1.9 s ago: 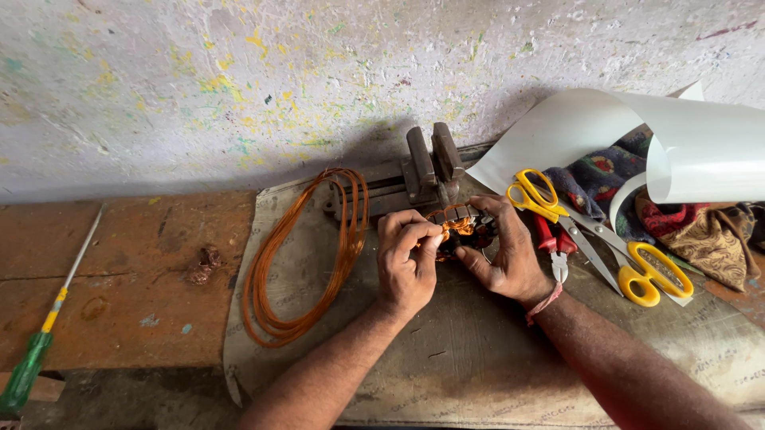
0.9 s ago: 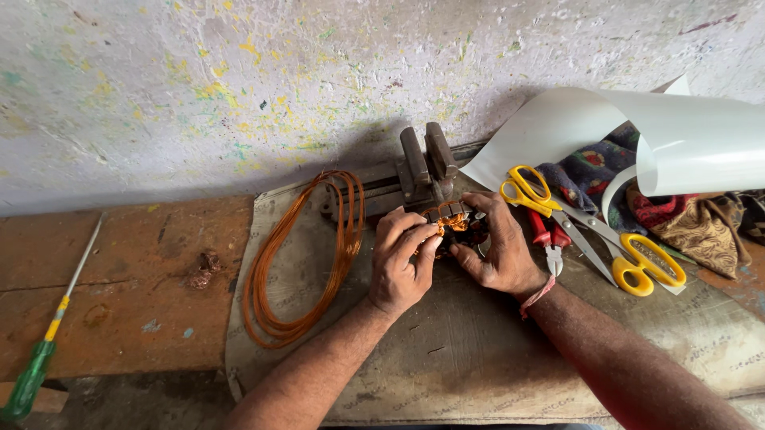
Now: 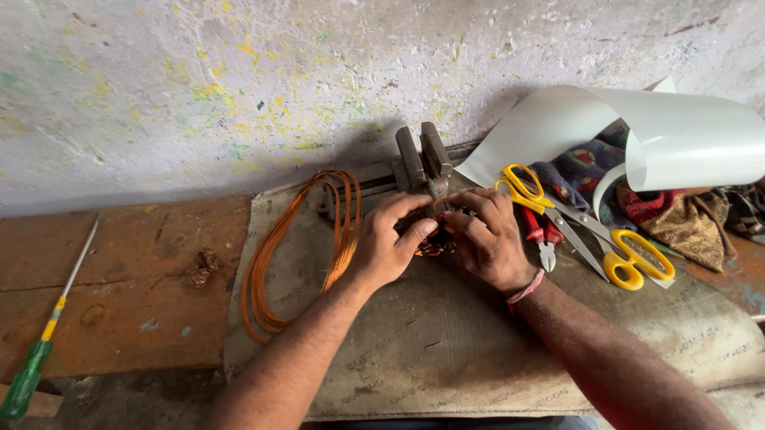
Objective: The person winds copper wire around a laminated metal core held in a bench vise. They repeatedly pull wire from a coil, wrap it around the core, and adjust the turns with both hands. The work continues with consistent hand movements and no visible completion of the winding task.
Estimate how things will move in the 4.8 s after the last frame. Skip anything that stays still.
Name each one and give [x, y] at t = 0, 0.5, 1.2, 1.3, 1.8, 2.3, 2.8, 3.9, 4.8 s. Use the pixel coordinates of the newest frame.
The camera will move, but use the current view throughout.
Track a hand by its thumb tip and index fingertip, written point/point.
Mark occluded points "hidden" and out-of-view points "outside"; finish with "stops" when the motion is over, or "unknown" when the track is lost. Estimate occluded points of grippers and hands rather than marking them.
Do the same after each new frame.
round stator core with copper windings: [438, 232] [441, 234] [446, 226] [451, 227] [451, 229] [445, 229] [446, 227] [448, 231] [455, 225]
left hand: [434, 223]/[425, 200] [439, 227]/[429, 209] [433, 225]/[421, 206] [436, 224]/[424, 208] [443, 227]/[444, 201] [434, 221]/[436, 209] [434, 215]/[434, 202] [438, 214]/[444, 195] [445, 211]/[457, 194]
right hand: [450, 229]/[448, 214] [454, 226]/[452, 216] [455, 232]/[468, 193] [451, 242]/[462, 197] [453, 231]/[467, 194] [451, 225]/[456, 205] [450, 218]/[457, 202] [454, 226]/[449, 215] [466, 224]/[468, 215]

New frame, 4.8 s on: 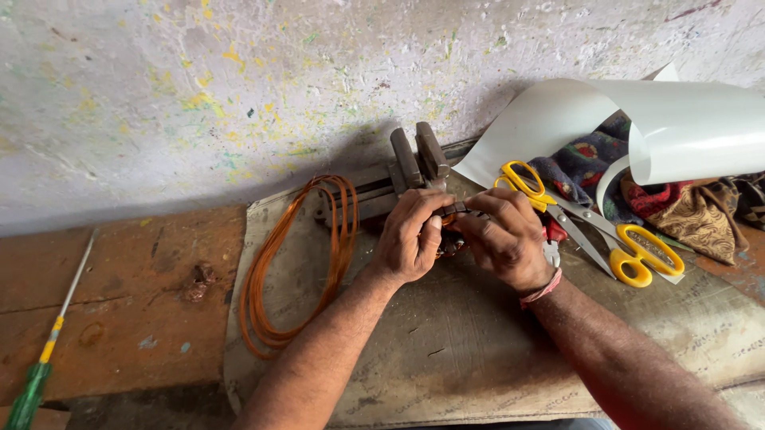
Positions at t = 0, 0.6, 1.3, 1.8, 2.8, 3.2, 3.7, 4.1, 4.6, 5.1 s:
round stator core with copper windings: [449, 228] [452, 227] [476, 239] [474, 246] [461, 232] [461, 232] [464, 232] [457, 230] [450, 236] [451, 239]
left hand: [438, 214]/[450, 196] [436, 218]/[449, 197] [457, 217]/[445, 199] [429, 211]/[414, 173] [433, 201]/[410, 162] [423, 208]/[411, 168] [429, 201]/[408, 161] [417, 207]/[405, 167] [374, 172]/[369, 159] [306, 200]/[302, 182]
right hand: [460, 227]/[461, 218] [454, 230]/[457, 218] [483, 221]/[487, 199] [503, 193]/[485, 165] [493, 168]/[438, 158] [468, 175]/[444, 158] [484, 168]/[438, 166] [464, 172]/[438, 163] [492, 157]/[447, 165] [486, 160]/[447, 169]

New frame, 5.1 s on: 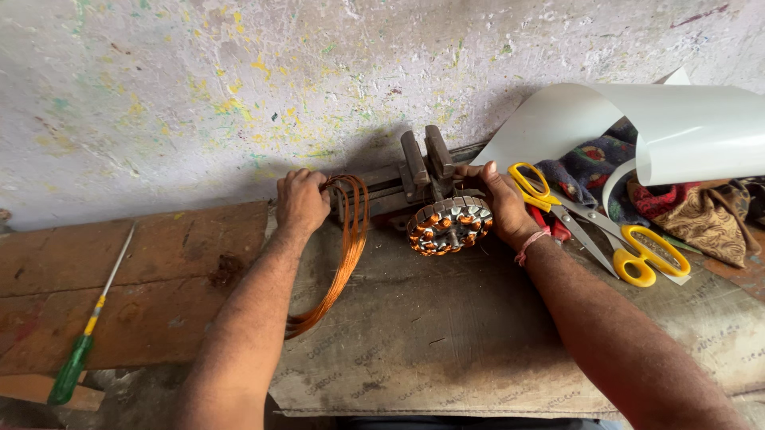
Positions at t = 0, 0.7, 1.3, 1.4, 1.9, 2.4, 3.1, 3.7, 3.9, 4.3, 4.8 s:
round stator core with copper windings: [449, 226] [454, 228] [449, 248] stops
copper wire coil: [305, 257] [295, 255] [336, 270] [384, 279] [450, 223] [508, 269] [507, 268] [499, 270] [490, 271] [485, 266] [485, 266]
left hand: [326, 197]/[322, 181] [299, 169]/[298, 163] [376, 146]/[384, 148] [411, 150]/[422, 153] [353, 175]/[351, 182] [431, 201]/[433, 188] [459, 219]/[474, 220] [464, 210]/[467, 208] [455, 208]/[459, 231] [443, 218]/[450, 175] [446, 185]/[459, 201]
right hand: [492, 159]/[457, 169] [492, 161]/[457, 170] [524, 144]/[481, 150] [560, 139]/[485, 130] [569, 207]/[552, 215] [487, 226]/[488, 189] [482, 211]/[482, 205] [479, 217]/[473, 211] [478, 219]/[470, 211] [480, 210]/[477, 203] [481, 213]/[474, 206]

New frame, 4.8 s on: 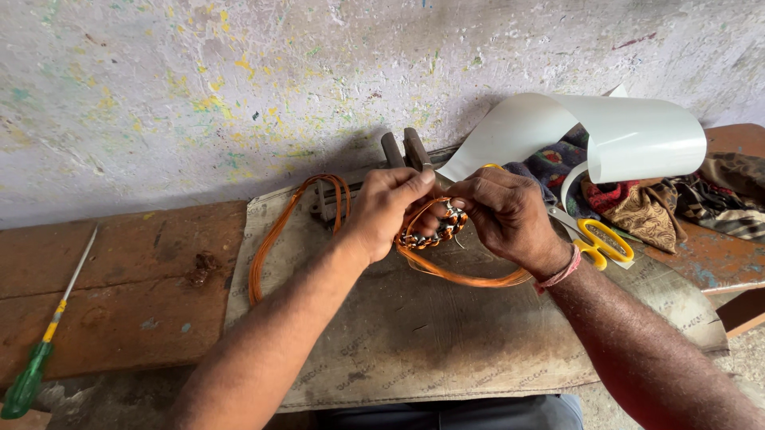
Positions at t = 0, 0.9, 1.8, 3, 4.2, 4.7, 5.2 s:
copper wire coil: [467, 242] [466, 241] [473, 238] [469, 237] [477, 233] [476, 234] [469, 226]
left hand: [426, 177]/[437, 192] [448, 198]/[444, 192] [432, 200]/[436, 182] [440, 208]/[448, 189] [440, 201]/[437, 202] [422, 175]/[423, 181] [432, 180]/[428, 193]
right hand: [459, 201]/[453, 194] [454, 197]/[450, 190] [453, 197]/[452, 189] [454, 198]/[454, 196] [454, 195]/[448, 188] [440, 198]/[441, 171] [451, 185]/[441, 173]

